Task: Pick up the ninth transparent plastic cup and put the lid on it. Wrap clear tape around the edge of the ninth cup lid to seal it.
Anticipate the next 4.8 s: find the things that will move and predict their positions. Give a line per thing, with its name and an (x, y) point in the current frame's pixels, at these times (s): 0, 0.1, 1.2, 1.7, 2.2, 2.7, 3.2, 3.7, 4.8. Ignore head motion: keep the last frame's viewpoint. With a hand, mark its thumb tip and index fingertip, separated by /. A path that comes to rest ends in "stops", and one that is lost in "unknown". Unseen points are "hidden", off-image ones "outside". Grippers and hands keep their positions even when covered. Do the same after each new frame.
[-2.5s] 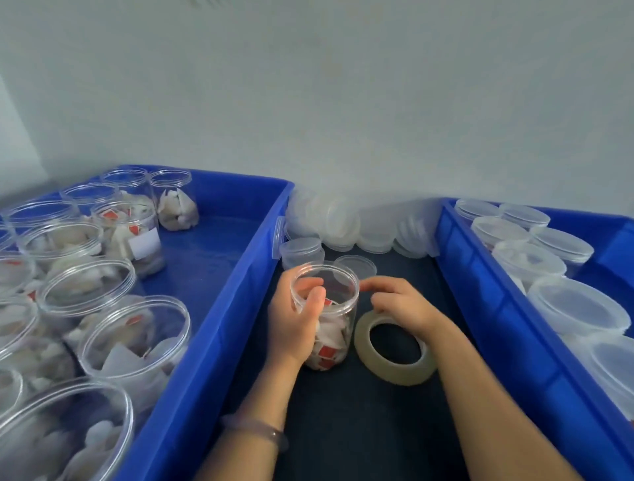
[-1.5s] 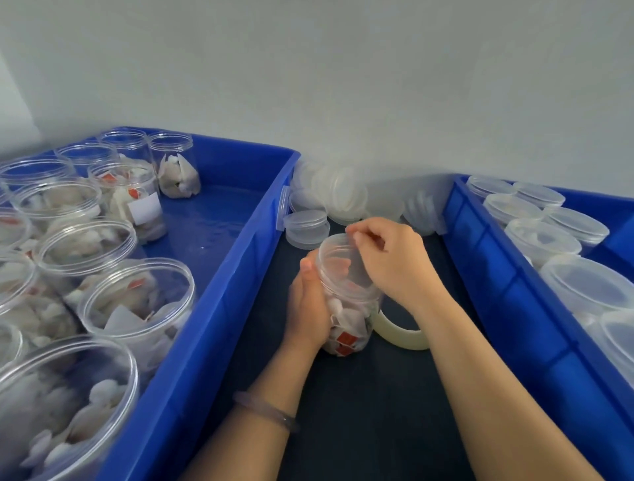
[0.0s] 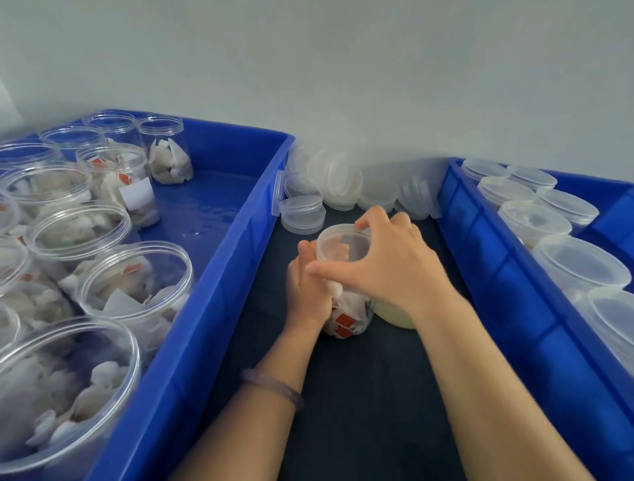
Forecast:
clear plastic cup of tea bags: (346, 298) (345, 300) (345, 283) (353, 266) stops
translucent round plastic lid: (344, 248) (343, 247) (344, 240) (356, 237) stops
roll of clear tape: (396, 313) (397, 312) (404, 296) (412, 295) (405, 296) (410, 292) (409, 292) (410, 291) (403, 288)
left hand: (311, 242)/(343, 257) (318, 244)/(338, 255) (301, 241)/(309, 234) (399, 305)/(393, 256) (396, 307)/(386, 264) (377, 293)/(382, 282) (375, 293)/(379, 281) (388, 300)/(380, 279) (374, 286)/(382, 297)
right hand: (306, 267)/(354, 224) (305, 264)/(352, 213) (373, 317)/(378, 302) (383, 343)/(399, 302) (382, 337)/(385, 291) (374, 327)/(379, 287) (371, 323)/(377, 286) (372, 322)/(378, 288) (381, 297)/(389, 281)

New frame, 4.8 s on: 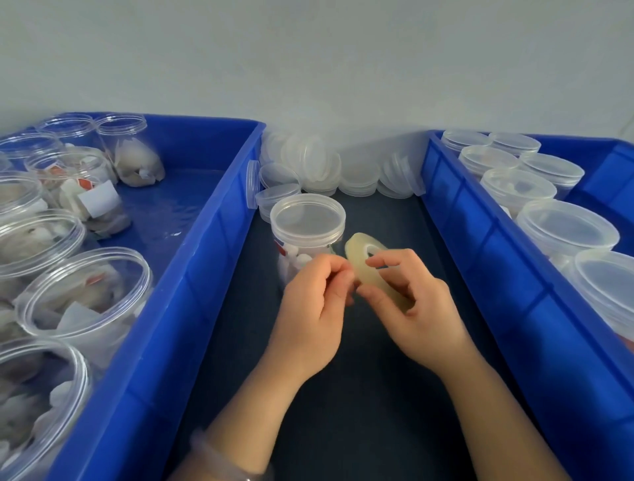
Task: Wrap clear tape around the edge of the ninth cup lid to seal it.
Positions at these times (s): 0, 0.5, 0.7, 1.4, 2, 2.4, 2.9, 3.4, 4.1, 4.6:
clear plastic cup of tea bags: (305, 250) (305, 250) (311, 263) (320, 287) (308, 300) (317, 319) (326, 297) (309, 301) (318, 300) (308, 307)
translucent round plastic lid: (308, 217) (308, 217) (304, 218) (307, 230) (301, 239) (316, 250) (332, 237) (306, 239) (315, 236) (309, 241)
roll of clear tape: (378, 270) (410, 234) (382, 224) (370, 232) (375, 259) (415, 283) (405, 260) (381, 252) (376, 244) (387, 261)
left hand: (351, 271)/(360, 281) (336, 253)/(291, 191) (333, 248)/(293, 202) (350, 274)/(296, 221) (324, 257)/(294, 229) (325, 267)/(311, 243) (318, 234)/(306, 213) (334, 250)/(308, 229) (307, 228)/(290, 212) (331, 258)/(320, 247)
right hand: (358, 282)/(367, 264) (372, 254)/(372, 256) (353, 246)/(361, 254) (338, 239)/(347, 250) (333, 259)/(339, 259) (358, 264)/(337, 221) (345, 260)/(339, 248) (359, 263)/(334, 222) (320, 250)/(333, 245) (355, 262)/(340, 239)

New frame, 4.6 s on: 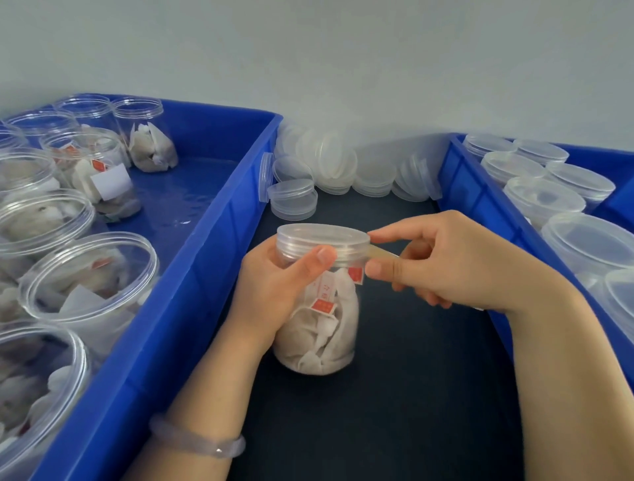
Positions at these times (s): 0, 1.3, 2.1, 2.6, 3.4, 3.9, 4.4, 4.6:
clear plastic cup of tea bags: (319, 309) (322, 317) (317, 315) (323, 325) (327, 310) (333, 310) (340, 284) (337, 269)
translucent round plastic lid: (323, 240) (325, 245) (320, 247) (332, 260) (362, 241) hidden hidden hidden
roll of clear tape: (406, 268) (422, 275) (403, 256) (419, 288) (398, 268) (440, 308) (398, 280) (400, 251)
left hand: (346, 259)/(333, 246) (343, 270)/(324, 230) (342, 276)/(314, 221) (353, 308)/(322, 215) (368, 285)/(362, 228) (362, 251)/(371, 243) (355, 245)/(354, 226) (366, 254)/(367, 225)
right hand: (373, 266)/(356, 240) (372, 274)/(351, 217) (370, 283)/(351, 214) (354, 297)/(331, 254) (365, 295)/(367, 207) (388, 303)/(393, 290) (385, 294)/(390, 305) (395, 264)/(402, 264)

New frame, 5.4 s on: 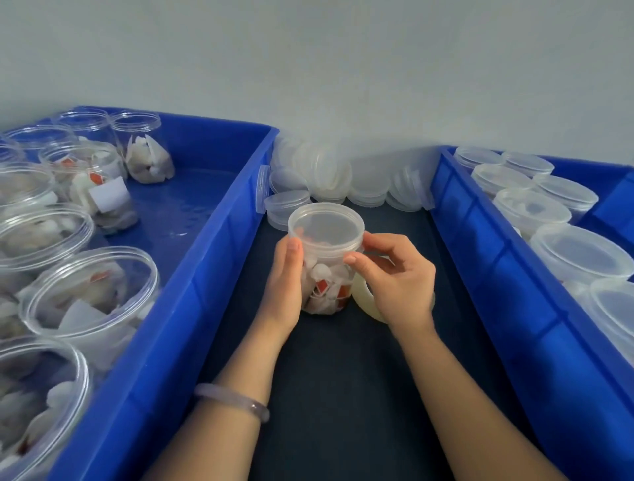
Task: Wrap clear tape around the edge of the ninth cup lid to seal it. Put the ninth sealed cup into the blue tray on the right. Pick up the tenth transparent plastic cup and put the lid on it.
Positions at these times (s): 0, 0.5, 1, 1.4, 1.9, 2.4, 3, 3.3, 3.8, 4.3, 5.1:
clear plastic cup of tea bags: (326, 270) (325, 277) (332, 290) (350, 289) (572, 106) outside (621, 237) (604, 236) stops
translucent round plastic lid: (326, 227) (324, 231) (333, 239) (369, 238) hidden outside outside (532, 165) stops
clear plastic cup of tea bags with white label: (91, 188) (91, 188) (91, 188) (91, 188) (91, 188) (91, 188) (91, 188) (91, 188) (80, 157) (316, 99) (315, 257)
left hand: (297, 233)/(313, 227) (277, 231)/(319, 228) (284, 234)/(331, 236) (320, 220)/(341, 220) (482, 10)/(516, 34) outside (585, 205)/(577, 193) (421, 147)/(426, 136) (110, 154)/(113, 158) outside/(310, 7) (278, 209)/(307, 207)
right hand: (345, 255)/(360, 236) (345, 252)/(358, 237) (344, 254)/(354, 224) (402, 211)/(362, 219) (616, 38)/(555, 28) outside (620, 217)/(606, 219) (425, 152)/(418, 136) (137, 174)/(127, 157) (284, 90)/(358, 44) (296, 217)/(289, 191)

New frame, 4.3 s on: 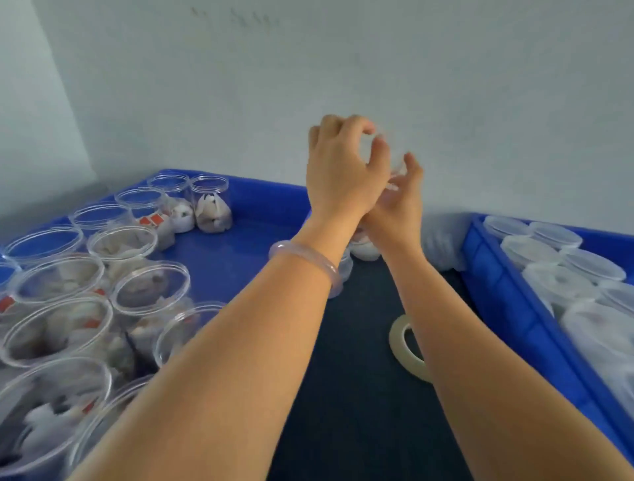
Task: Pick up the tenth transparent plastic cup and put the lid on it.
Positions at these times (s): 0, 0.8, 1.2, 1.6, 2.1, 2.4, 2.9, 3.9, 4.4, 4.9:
clear plastic cup of tea bags with white label: (374, 198) (361, 318) (362, 318) (362, 317) (361, 318) (362, 318) (371, 336) (374, 348) (378, 363) (388, 361)
translucent round plastic lid: (331, 257) (331, 257) (330, 252) (328, 250) (329, 253) (330, 259) (375, 294) (373, 305) (375, 306) (392, 319)
left hand: (375, 134)/(373, 135) (332, 274)/(355, 273) (336, 276)/(358, 272) (334, 278)/(356, 276) (329, 275)/(355, 277) (331, 279)/(354, 276) (335, 284)/(362, 293) (338, 281)/(383, 296) (369, 314)/(367, 307) (404, 361)/(386, 300)
right hand: (348, 187)/(405, 151) (338, 273)/(332, 249) (343, 278)/(340, 265) (341, 271)/(342, 257) (344, 271)/(344, 259) (330, 269)/(341, 254) (369, 315)/(366, 278) (345, 327)/(366, 289) (355, 323)/(364, 286) (372, 366)/(376, 296)

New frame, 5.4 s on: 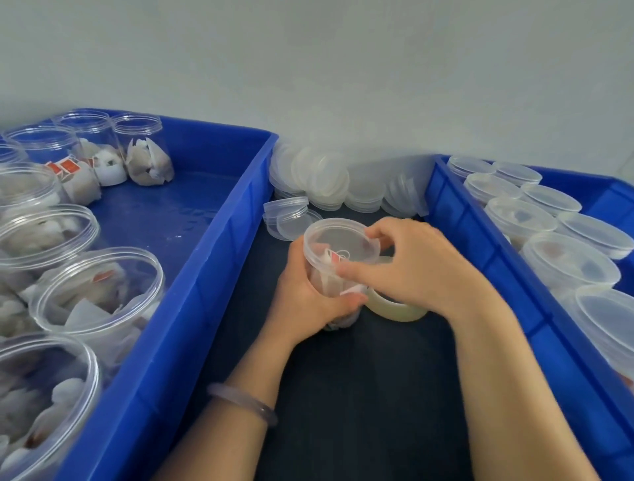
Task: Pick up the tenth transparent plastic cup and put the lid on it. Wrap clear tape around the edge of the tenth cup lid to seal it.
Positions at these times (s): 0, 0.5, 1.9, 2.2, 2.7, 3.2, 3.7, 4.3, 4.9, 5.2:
roll of clear tape: (394, 296) (394, 296) (390, 282) (386, 291) (384, 294) (384, 297) (384, 296) (387, 295) stops
clear plastic cup of tea bags with white label: (337, 286) (339, 290) (322, 254) stops
translucent round plastic lid: (341, 244) (338, 247) (324, 223) stops
left hand: (360, 299)/(327, 238) (365, 298)/(344, 251) (378, 307)/(364, 257) (355, 291)/(356, 270) (356, 296)/(357, 282) (349, 291)/(352, 289) (351, 296)/(356, 285) (352, 296)/(358, 289) (350, 293)/(354, 303) (356, 295)/(362, 283)
right hand: (328, 269)/(356, 245) (304, 282)/(333, 214) (389, 305)/(368, 286) (371, 309)/(362, 290) (362, 310)/(363, 289) (359, 316)/(360, 297) (357, 316)/(362, 295) (358, 315)/(361, 296) (357, 315)/(362, 294) (359, 313)/(366, 289)

